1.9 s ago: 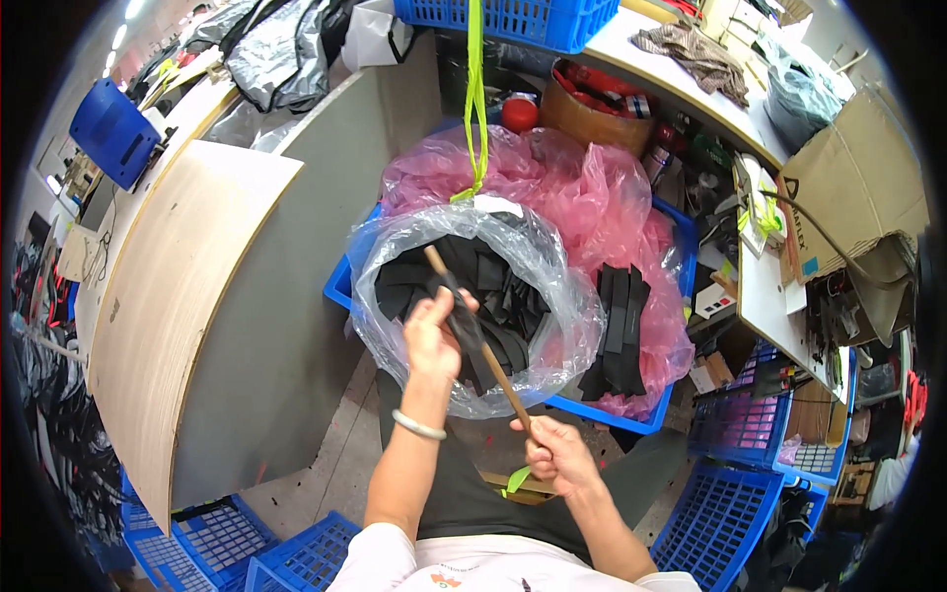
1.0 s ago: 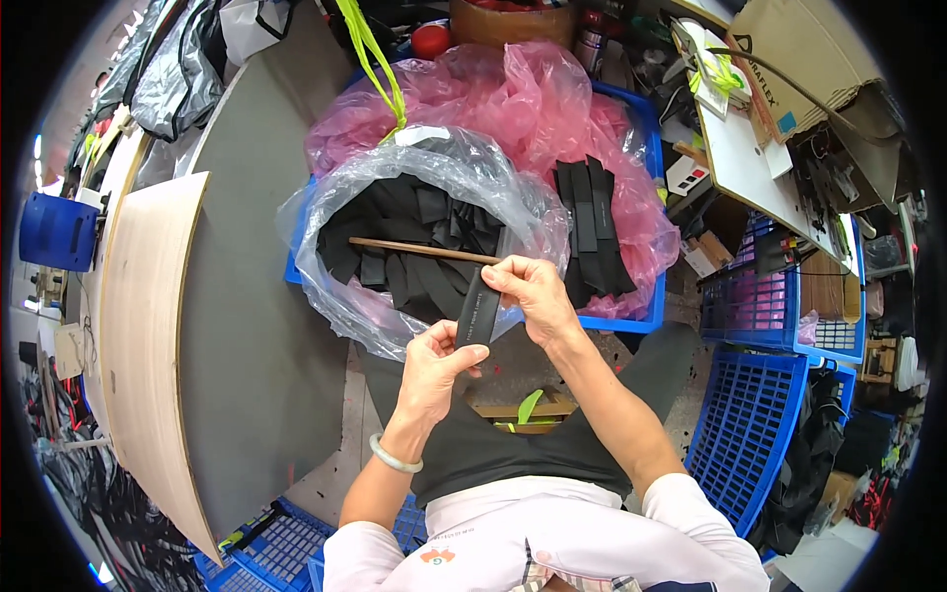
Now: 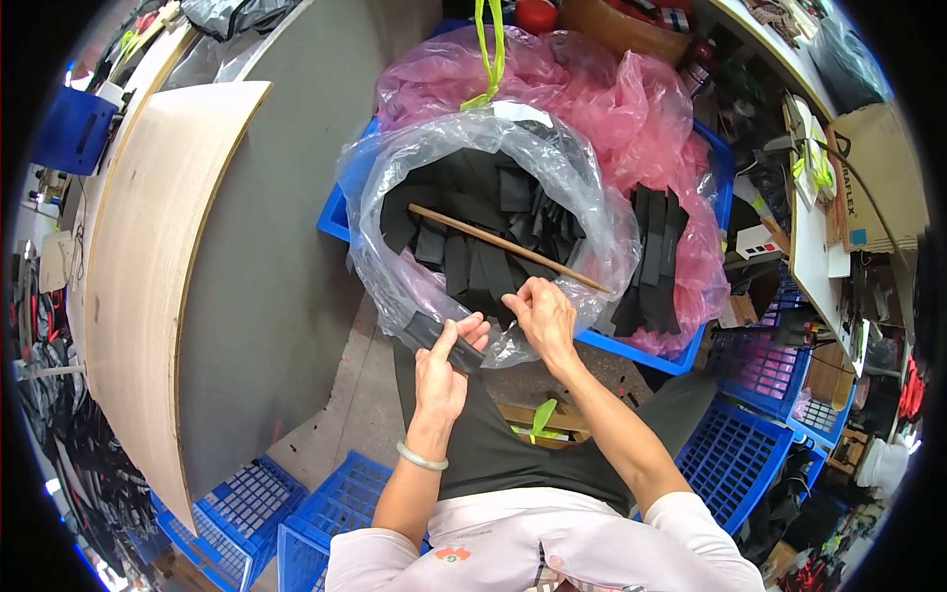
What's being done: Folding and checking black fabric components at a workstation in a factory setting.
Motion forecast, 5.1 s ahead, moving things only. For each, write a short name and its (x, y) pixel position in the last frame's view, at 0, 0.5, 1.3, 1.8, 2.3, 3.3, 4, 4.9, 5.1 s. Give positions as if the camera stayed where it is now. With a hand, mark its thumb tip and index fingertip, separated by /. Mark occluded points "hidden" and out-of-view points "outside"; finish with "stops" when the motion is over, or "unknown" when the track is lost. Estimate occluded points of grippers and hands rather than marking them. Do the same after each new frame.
short black fabric sleeve: (442, 343) (491, 304) (557, 404) (553, 400) (543, 383) (529, 353) (577, 359) (655, 449) (662, 464)
long black strap: hidden (569, 373) (603, 399) (608, 372) (622, 408) (560, 390) (562, 323) (623, 437) (630, 447)
left hand: (447, 321)/(472, 317) (509, 286)/(533, 281) (589, 408)/(598, 378) (577, 388)/(589, 365) (542, 340)/(555, 368) (544, 318)/(546, 317) (625, 360)/(627, 354) (633, 435)/(620, 414) (658, 454)/(625, 426)
right hand: (513, 295)/(531, 298) (593, 409)/(605, 412) (598, 393)/(598, 369) (596, 385)/(621, 357) (615, 423)/(628, 420) (552, 424)/(553, 398) (572, 426)/(590, 403) (635, 476)/(674, 440) (641, 472)/(684, 447)

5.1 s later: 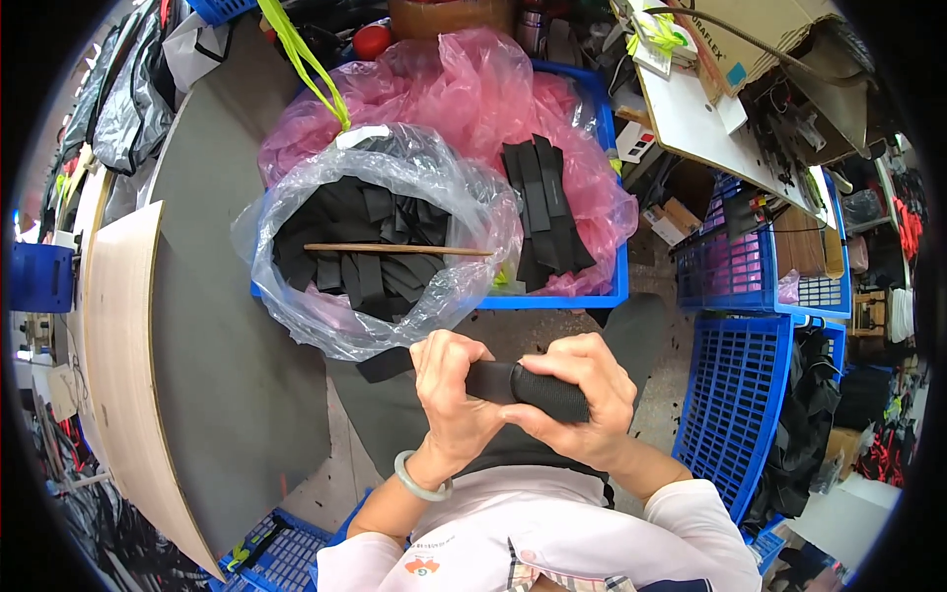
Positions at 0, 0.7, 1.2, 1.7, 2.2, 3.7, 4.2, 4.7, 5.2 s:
short black fabric sleeve: (539, 391) (513, 393) (513, 382) (526, 303) (538, 254) hidden hidden hidden hidden
long black strap: (485, 380) (484, 388) (520, 330) (525, 284) (538, 257) hidden hidden hidden hidden
short black fabric sleeve: hidden hidden hidden hidden hidden hidden (417, 237) (429, 298) (484, 312)
left hand: (540, 383)/(485, 362) (520, 380)/(496, 364) (535, 385)/(550, 404) (555, 310)/(572, 317) (549, 284)/(567, 298) (372, 285)/(364, 287) (398, 261)/(416, 259) (416, 292)/(446, 297) (477, 322)/(476, 319)
right hand: (507, 404)/(540, 362) (497, 407)/(502, 373) (528, 266)/(544, 281) (537, 269)/(559, 279) (538, 204)/(546, 215) (445, 229)/(452, 229) (462, 224)/(463, 231) (492, 321)/(471, 309) (497, 318)/(500, 308)

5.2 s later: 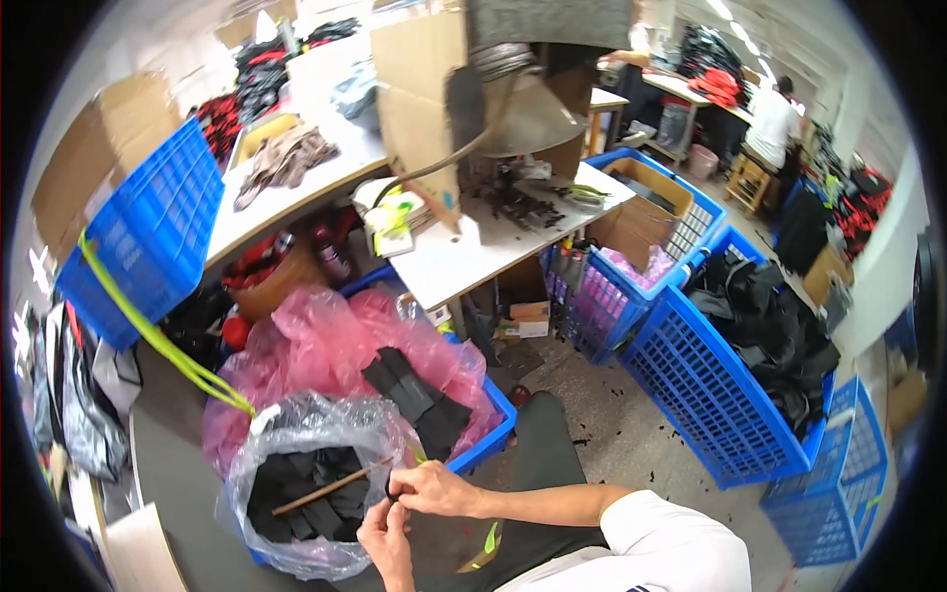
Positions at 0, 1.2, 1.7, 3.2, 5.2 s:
short black fabric sleeve: (395, 499) (401, 486) (391, 526) (392, 500) (409, 504)
left hand: (396, 508)/(397, 506) (395, 492)/(392, 496) (382, 516)/(385, 516) (371, 502)/(385, 516) (396, 521)/(394, 500)
right hand: (403, 498)/(402, 490) (409, 482)/(407, 476) (389, 512)/(392, 513) (409, 498)/(400, 479) (419, 479)/(417, 482)

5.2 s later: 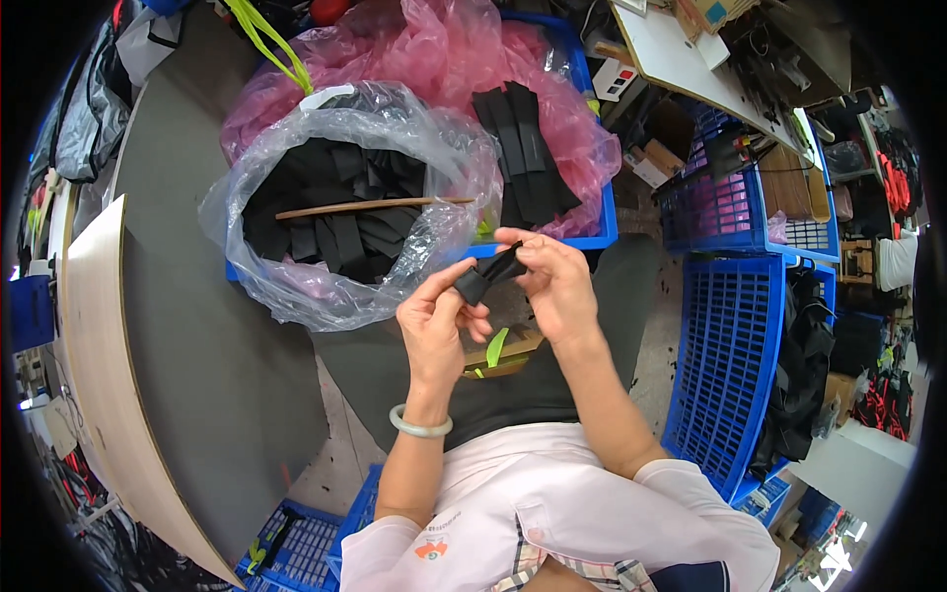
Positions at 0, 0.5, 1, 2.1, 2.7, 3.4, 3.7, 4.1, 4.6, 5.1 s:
short black fabric sleeve: (490, 275) (461, 274) (459, 285) (592, 223) (594, 195) (658, 188) (651, 182) (655, 185) (649, 188) (628, 200)
left hand: (457, 289)/(470, 260) (419, 263)/(440, 257) (446, 236)/(464, 226) (621, 177)/(611, 219) (591, 141)/(587, 174) (667, 152)/(661, 178) (654, 155)/(650, 171) (675, 164)/(672, 181) (650, 143)/(647, 167) (642, 175)/(633, 188)
right hand: (526, 251)/(520, 252) (489, 300)/(473, 298) (471, 299)/(457, 300) (582, 244)/(570, 218) (607, 221)/(610, 212) (665, 198)/(659, 198) (654, 215)/(659, 193) (636, 203)/(649, 171) (641, 229)/(664, 197) (620, 238)/(623, 207)

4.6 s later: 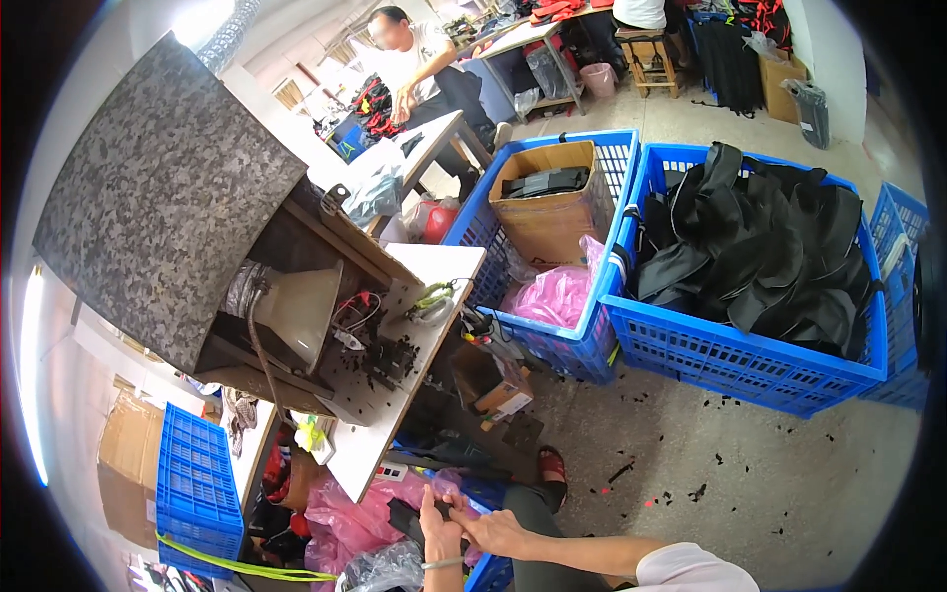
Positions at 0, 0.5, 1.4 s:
short black fabric sleeve: (445, 511) (449, 528) outside
left hand: (422, 487)/(435, 500) (442, 503)/(444, 519) outside
right hand: (466, 535)/(450, 509) (469, 547)/(452, 534) outside

